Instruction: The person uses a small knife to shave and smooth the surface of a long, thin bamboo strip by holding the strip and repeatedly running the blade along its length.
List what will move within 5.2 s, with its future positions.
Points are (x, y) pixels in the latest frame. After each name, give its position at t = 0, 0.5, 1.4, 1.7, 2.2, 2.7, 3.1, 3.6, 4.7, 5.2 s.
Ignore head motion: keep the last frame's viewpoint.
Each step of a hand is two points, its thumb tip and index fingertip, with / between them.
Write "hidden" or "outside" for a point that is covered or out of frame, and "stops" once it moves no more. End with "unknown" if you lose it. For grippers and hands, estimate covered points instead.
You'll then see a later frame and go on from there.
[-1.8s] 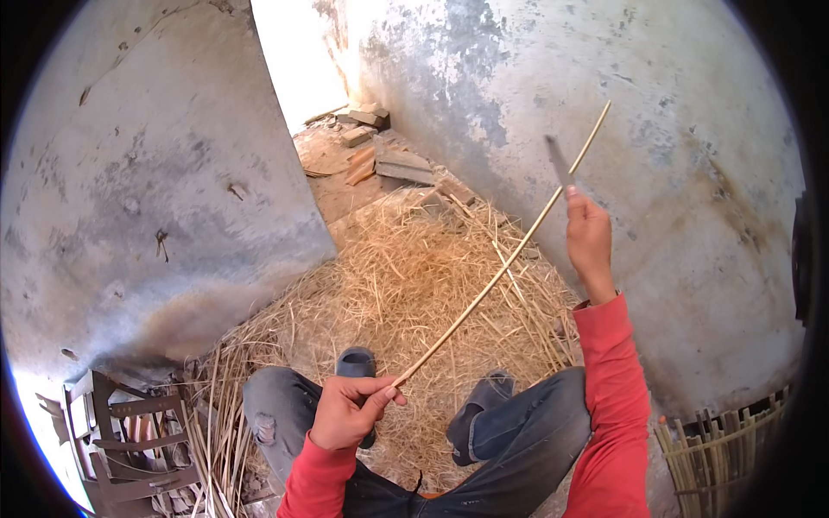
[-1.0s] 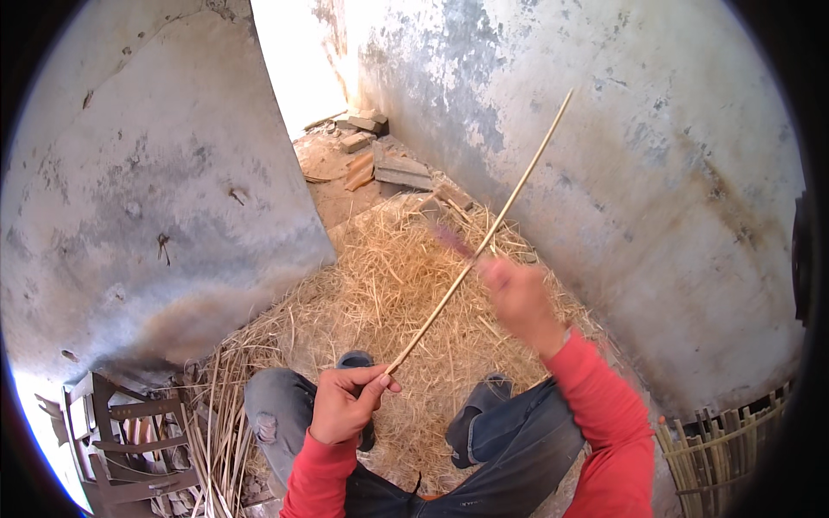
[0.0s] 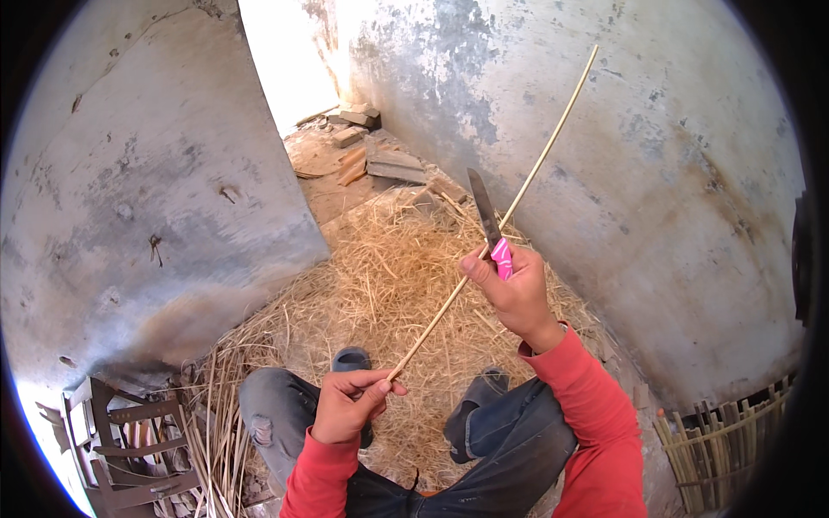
long thin bamboo strip: (501, 225) (520, 235) (484, 210) (498, 219) (461, 228) (484, 231) (458, 223) (444, 204) (449, 198) (434, 195)
small knife with pink handle: (492, 231) (574, 172) (471, 211) (529, 176) (453, 267) (509, 182) (416, 281) (418, 258) (474, 156) (389, 280)
left hand: (388, 384)/(398, 372) (386, 388)/(392, 374) (379, 377)/(386, 363) (386, 385)/(393, 371) (376, 379)/(380, 365) (378, 385)/(381, 369) (372, 381)/(372, 365) (362, 382)/(368, 371) (365, 376)/(366, 358) (365, 374)/(365, 358)
right hand: (469, 257)/(471, 269) (571, 190)/(567, 211) (485, 224)/(483, 243) (544, 186)/(539, 203) (468, 272)/(479, 292) (514, 196)/(518, 222) (440, 276)/(451, 288) (450, 245)/(464, 259) (467, 189)/(472, 213) (418, 274)/(433, 288)

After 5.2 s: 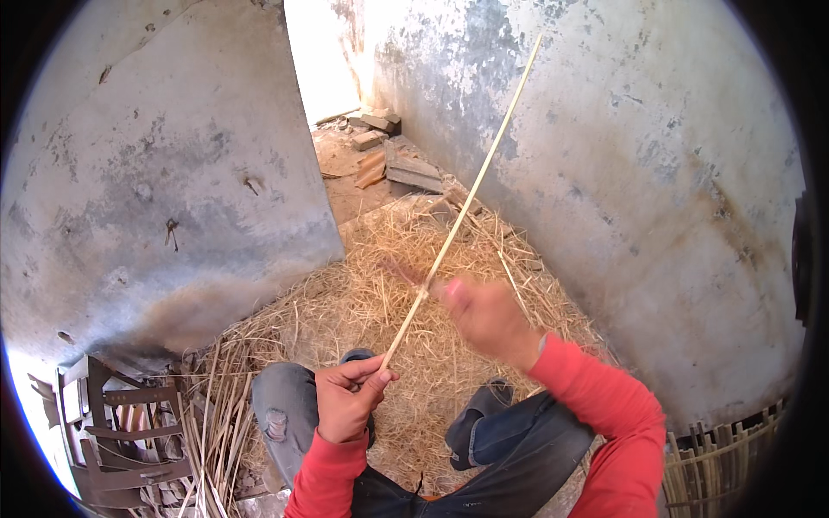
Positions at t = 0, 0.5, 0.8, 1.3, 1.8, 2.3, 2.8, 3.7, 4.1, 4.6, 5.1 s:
long thin bamboo strip: (468, 205) (475, 211) (485, 206) (482, 185) (487, 203) (460, 199) (476, 219) (477, 197) (482, 208) (502, 215) (487, 215)
small knife with pink handle: (422, 282) (448, 261) (399, 342) (437, 291) (431, 312) (502, 236) (430, 305) (422, 321) (407, 356) (512, 207) (409, 330)
left hand: (388, 374)/(388, 358) (392, 377)/(391, 362) (397, 374)/(397, 360) (400, 373)/(400, 358) (407, 372)/(403, 355) (389, 366)/(389, 353) (398, 374)/(402, 362) (404, 372)/(407, 359) (408, 369)/(405, 354) (401, 375)/(399, 361) (399, 374)/(396, 359)
right hand: (452, 278)/(462, 294) (462, 270)/(471, 289) (428, 327)/(445, 340) (441, 318)/(450, 332) (429, 336)/(430, 332) (500, 254)/(503, 264) (442, 316)/(458, 328) (429, 340)/(431, 356) (423, 363)/(424, 362) (518, 221)/(521, 246) (422, 338)/(436, 344)

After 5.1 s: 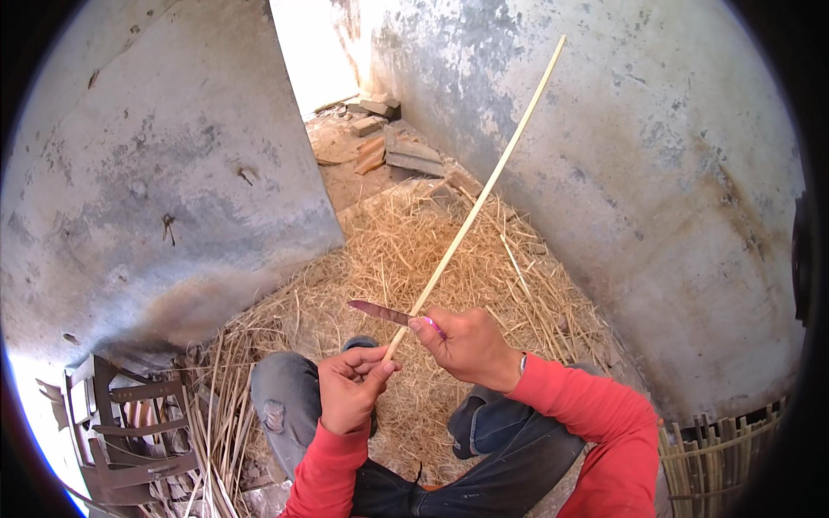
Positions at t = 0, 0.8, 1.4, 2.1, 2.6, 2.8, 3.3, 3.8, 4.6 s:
long thin bamboo strip: (482, 198) (485, 192) (498, 209) (476, 198) (471, 199) (462, 201) (457, 198) (458, 186) (419, 181)
small knife with pink handle: (402, 319) (403, 321) (514, 187) (396, 324) (453, 235) (401, 314) (400, 323) (422, 289) (449, 270)
left hand: (393, 363)/(390, 349) (398, 358)/(394, 345) (398, 366)/(393, 351) (389, 365)/(386, 352) (394, 363)/(393, 352) (396, 358)/(394, 347) (399, 362)/(399, 351) (403, 356)/(399, 342) (380, 345)/(377, 331)
right hand: (415, 327)/(430, 333) (410, 341)/(419, 341) (515, 201)/(521, 227) (409, 333)/(426, 339) (464, 243)/(477, 264) (415, 312)/(435, 322) (411, 329)/(425, 343) (420, 307)/(431, 325) (430, 304)/(444, 310)

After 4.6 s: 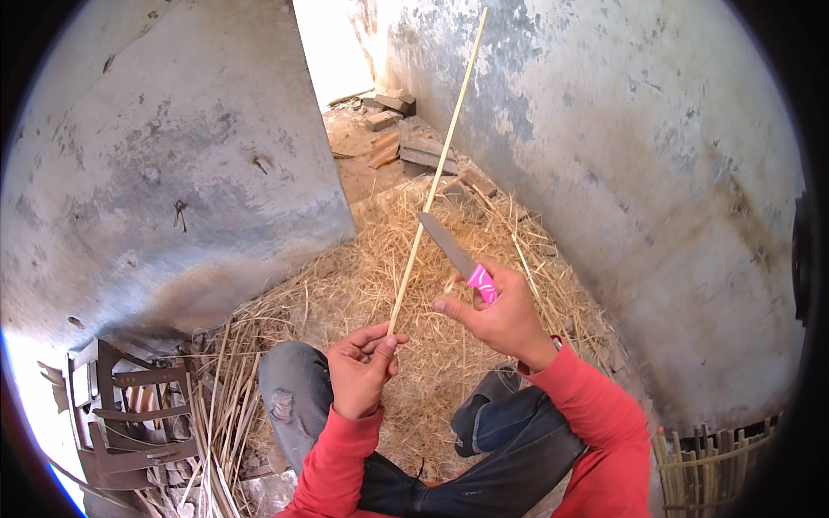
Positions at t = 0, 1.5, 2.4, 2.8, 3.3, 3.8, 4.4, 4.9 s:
long thin bamboo strip: (438, 175) (526, 200) (536, 220) (512, 198) (512, 188) (504, 185) (503, 208) (522, 215)
small knife with pink handle: (465, 264) (461, 274) (517, 235) (444, 297) (467, 257) (443, 287) (488, 248) (501, 245)
left hand: (392, 337)/(390, 323) (430, 348)/(422, 322) (403, 354)/(416, 363) (408, 348)/(422, 361) (408, 350)/(425, 363) (406, 344)/(429, 355) (405, 349)/(441, 361) (413, 346)/(431, 338)
right hand: (445, 298)/(459, 304) (445, 295)/(456, 315) (503, 247)/(499, 260) (461, 296)/(478, 310) (472, 272)/(486, 291) (444, 312)/(455, 317) (469, 279)/(474, 290) (476, 278)/(482, 290)

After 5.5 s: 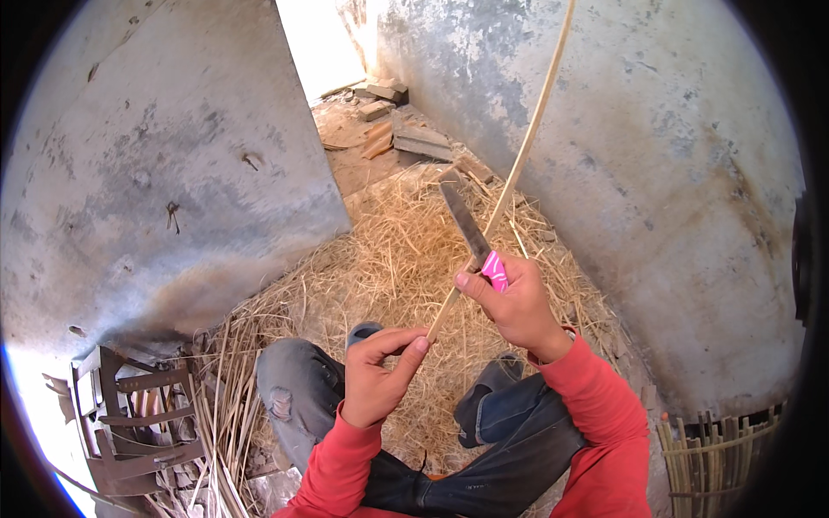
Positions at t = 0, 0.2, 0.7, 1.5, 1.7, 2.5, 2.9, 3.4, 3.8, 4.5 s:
long thin bamboo strip: (505, 196) (491, 204) (464, 218) (501, 203) (493, 207) (477, 214) (475, 209) (479, 206) (487, 200) (509, 216)
small knife with pink handle: (479, 245) (473, 254) (464, 267) (491, 245) (486, 250) (477, 259) (473, 263) (470, 268) (470, 267) (507, 232)
left hand: (423, 343)/(427, 332) (424, 348)/(429, 345) (432, 362)/(433, 365) (437, 362)/(441, 355) (437, 366)/(440, 361) (442, 372)/(443, 372) (441, 372)/(441, 370) (440, 370)/(438, 368) (431, 365)/(430, 365) (420, 368)/(441, 344)
right hand: (461, 277)/(468, 286) (456, 285)/(466, 294) (447, 301)/(464, 309) (469, 282)/(472, 287) (467, 285)/(473, 291) (461, 294)/(475, 301) (459, 298)/(472, 301) (457, 302)/(468, 299) (458, 302)/(461, 295) (488, 263)/(483, 261)

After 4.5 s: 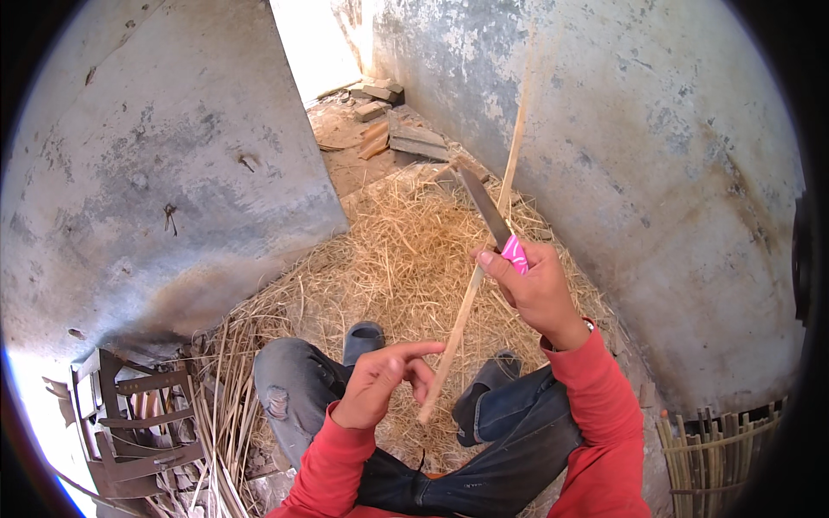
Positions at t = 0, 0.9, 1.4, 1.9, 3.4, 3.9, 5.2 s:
long thin bamboo strip: (501, 214) (396, 184) (402, 182) (408, 182) (470, 171) (471, 170) hidden
small knife with pink handle: (500, 229) (451, 291) (447, 298) (447, 302) (489, 246) (490, 247) hidden
left hand: (414, 366)/(436, 342) (385, 332)/(377, 294) (386, 331)/(374, 294) (390, 334)/(379, 297) (427, 352)/(435, 341) (425, 352)/(438, 342) (286, 414)/(263, 404)
right hand: (481, 261)/(476, 259) (464, 296)/(489, 318) (461, 302)/(482, 323) (457, 306)/(482, 330) (455, 295)/(477, 293) (458, 293)/(480, 294) (541, 438)/(544, 440)

